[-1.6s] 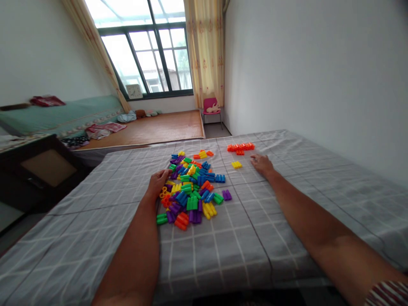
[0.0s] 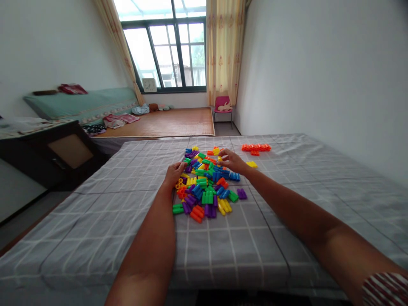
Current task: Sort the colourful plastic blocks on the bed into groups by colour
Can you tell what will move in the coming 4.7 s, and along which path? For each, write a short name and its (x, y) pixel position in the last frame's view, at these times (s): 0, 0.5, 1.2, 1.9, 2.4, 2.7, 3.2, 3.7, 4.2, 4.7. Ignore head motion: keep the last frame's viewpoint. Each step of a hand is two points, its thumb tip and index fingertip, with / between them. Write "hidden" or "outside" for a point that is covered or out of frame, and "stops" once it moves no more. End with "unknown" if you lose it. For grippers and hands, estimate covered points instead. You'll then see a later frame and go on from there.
yellow plastic block: (252, 165) (252, 165) (257, 163) (258, 162) (261, 164) (260, 170) (255, 169) stops
yellow plastic block: (221, 159) (245, 159) (250, 164) stops
right hand: (218, 163)/(220, 157) (243, 163)/(244, 157) (258, 168)/(254, 160) (253, 167)/(250, 160) (262, 170)/(259, 162) (264, 175)/(260, 168) (259, 173)/(253, 160) (249, 164)/(249, 160) (247, 160)/(245, 155) (218, 154)/(214, 148)

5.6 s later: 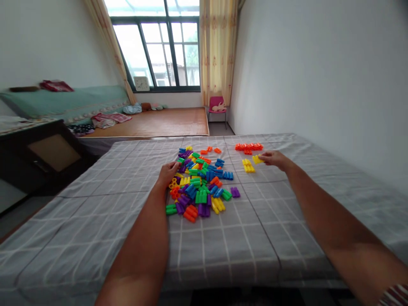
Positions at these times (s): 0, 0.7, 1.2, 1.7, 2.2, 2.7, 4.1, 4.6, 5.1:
yellow plastic block: (257, 159) (258, 170) stops
yellow plastic block: (189, 148) (189, 148) (189, 148) (193, 151) (215, 142) (250, 154) (252, 164) stops
left hand: (181, 164)/(183, 165) (179, 161)/(181, 165) (179, 162)/(183, 165) (180, 163)/(184, 166) (173, 159)/(177, 158) (175, 162)/(178, 163) (176, 162)/(181, 164) (168, 157)/(177, 161) (170, 157)/(177, 162)
right hand: (256, 157)/(258, 159) (256, 157)/(255, 157) (198, 153)/(195, 148) (195, 154)/(192, 150) (217, 147)/(218, 142) (251, 155)/(253, 153) (195, 192)/(186, 184) (186, 172)/(179, 173) (202, 166)/(204, 164)

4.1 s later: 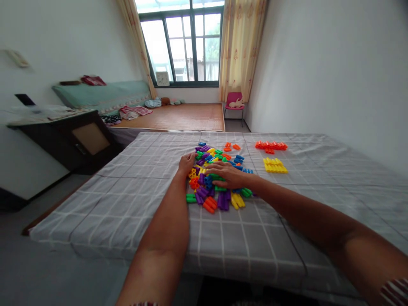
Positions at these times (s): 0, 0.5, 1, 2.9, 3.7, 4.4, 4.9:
yellow plastic block: hidden hidden (218, 156) (269, 159) stops
left hand: (196, 153)/(199, 156) (189, 148)/(196, 153) (191, 148)/(196, 154) (196, 152)/(197, 156) stops
right hand: (214, 184)/(205, 176) (205, 164)/(199, 165) (222, 160)/(223, 158) (269, 164)/(265, 155) (269, 162)/(266, 155) (266, 163)/(265, 155) (263, 160)/(262, 156)

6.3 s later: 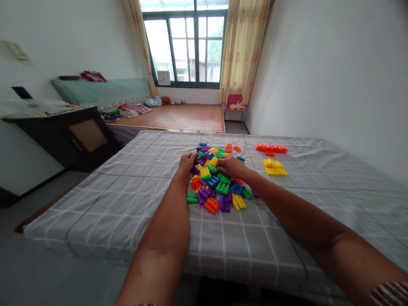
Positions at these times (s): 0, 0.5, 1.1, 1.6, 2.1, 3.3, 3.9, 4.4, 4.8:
yellow plastic block: (213, 162) (213, 162) (213, 162) (213, 158) (282, 151) (290, 171) stops
yellow plastic block: (238, 202) (238, 202) (238, 202) (238, 202) (238, 202) (238, 202) (238, 202) (242, 182) (252, 182)
right hand: (218, 168)/(216, 166) (208, 172)/(203, 168) (224, 170)/(220, 167) (217, 164)/(211, 157) (280, 151)/(282, 148) (255, 173)/(255, 173) (236, 181)/(232, 180) (239, 180)/(241, 177) (251, 169)/(254, 172)

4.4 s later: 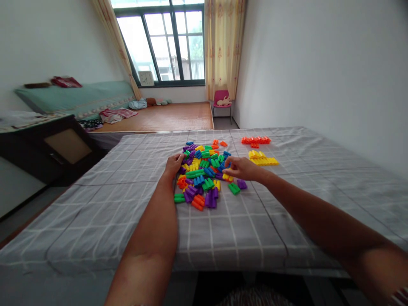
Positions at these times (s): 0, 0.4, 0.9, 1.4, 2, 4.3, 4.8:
yellow plastic block: (228, 177) (237, 175) (239, 186) (239, 181) (269, 146) hidden hidden
yellow plastic block: hidden hidden (200, 149) (200, 149) (200, 149) (199, 149) (218, 139)
purple plastic block: (242, 184) (242, 184) (245, 193) stops
right hand: (225, 175)/(227, 172) (236, 163)/(239, 165) (245, 187)/(232, 177) (247, 185)/(240, 180) (267, 150)/(268, 144) (201, 152)/(195, 147) (218, 140)/(218, 137)

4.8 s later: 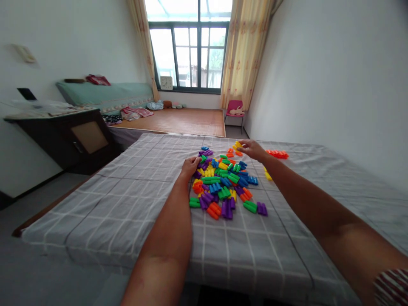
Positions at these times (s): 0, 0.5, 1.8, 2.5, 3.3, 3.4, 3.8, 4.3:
yellow plastic block: (238, 147) (287, 165) (288, 169) stops
yellow plastic block: hidden hidden (213, 162) (216, 160) (278, 163) stops
left hand: (201, 159)/(202, 162) (202, 159)/(202, 161) (207, 164)/(208, 163) (188, 158)/(190, 158) (191, 161)/(190, 161) stops
right hand: (237, 148)/(236, 145) (289, 163)/(291, 165) (234, 159)/(233, 159) (219, 162)/(216, 156) (277, 164)/(278, 162) (276, 165)/(277, 164) (276, 166)/(275, 165) (251, 168)/(248, 167)

